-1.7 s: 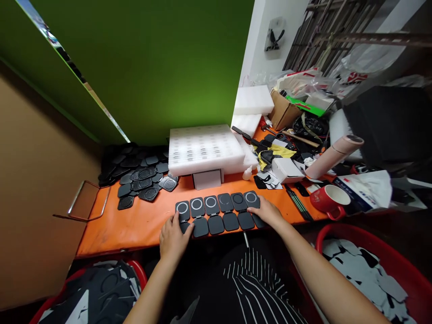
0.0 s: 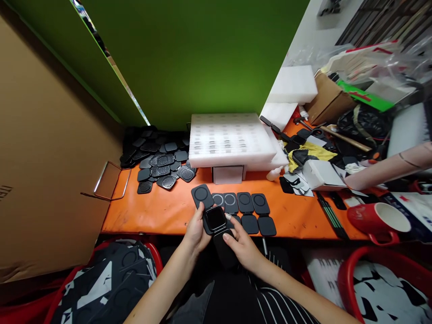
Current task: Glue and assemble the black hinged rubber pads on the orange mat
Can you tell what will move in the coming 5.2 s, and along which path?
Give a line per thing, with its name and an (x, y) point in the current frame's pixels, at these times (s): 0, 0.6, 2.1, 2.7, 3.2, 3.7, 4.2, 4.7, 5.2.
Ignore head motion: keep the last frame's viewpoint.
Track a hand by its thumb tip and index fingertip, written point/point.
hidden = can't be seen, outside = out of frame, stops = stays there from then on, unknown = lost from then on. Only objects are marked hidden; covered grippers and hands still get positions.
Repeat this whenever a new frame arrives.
black hinged rubber pad: (205, 203) (182, 196) stops
black hinged rubber pad: (218, 202) (218, 202) (205, 194) (190, 197) (206, 194) (206, 196) (206, 190) stops
black hinged rubber pad: (232, 212) (232, 212) (221, 216) (214, 226) (220, 220) (214, 221) (206, 211) stops
black hinged rubber pad: (247, 213) (247, 213) (247, 213) (247, 213) (247, 213) (247, 213) (248, 218) (242, 213) (238, 208)
black hinged rubber pad: (263, 214) (263, 214) (263, 214) (263, 214) (263, 214) (263, 214) (264, 217) (258, 223) (265, 235)
black hinged rubber pad: (221, 233) (184, 220) stops
left hand: (206, 202)/(216, 206) (186, 200)/(177, 187) (209, 197)/(206, 194) (196, 199)/(192, 192) (205, 199)/(210, 197) (215, 202)/(209, 195) (247, 229)/(243, 210) (247, 227)/(233, 203) (244, 216)/(242, 213)
right hand: (224, 234)/(222, 215) (230, 237)/(230, 216) (230, 238)/(218, 230) (216, 226)/(209, 221) (220, 207)/(220, 195) (246, 221)/(245, 209) (265, 239)/(255, 223) (268, 246)/(252, 227) (271, 226)/(261, 217)

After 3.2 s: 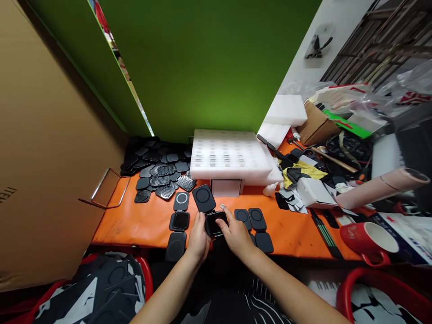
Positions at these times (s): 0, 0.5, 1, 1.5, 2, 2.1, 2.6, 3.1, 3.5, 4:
black hinged rubber pad: (218, 233) (211, 234) (204, 224) stops
black hinged rubber pad: (244, 226) (244, 226) (248, 232) (243, 227) (240, 222) (243, 223) (241, 225) (248, 218) (230, 217) (231, 215)
black hinged rubber pad: (261, 230) (261, 230) (262, 233) (257, 239) (265, 251) (256, 259) (246, 250) (238, 241) (216, 236) (218, 233)
black hinged rubber pad: (178, 231) (178, 231) (178, 231) (178, 231) (178, 231) (178, 231) (178, 231) (179, 231) (182, 230) (193, 233)
left hand: (205, 211)/(210, 209) (214, 215)/(208, 207) (245, 245)/(241, 224) (245, 243)/(231, 216) (242, 230)/(240, 227) (242, 228)/(241, 226) (245, 234)/(241, 226) (182, 238)/(175, 230) (187, 244)/(183, 242) (200, 245)/(194, 240)
right hand: (219, 220)/(220, 207) (244, 236)/(243, 223) (263, 256)/(253, 238) (265, 263)/(250, 242) (268, 241)/(259, 232) (254, 245)/(249, 232) (249, 239)/(246, 227) (235, 251)/(228, 248) (211, 245)/(204, 255) (207, 242)/(204, 249)

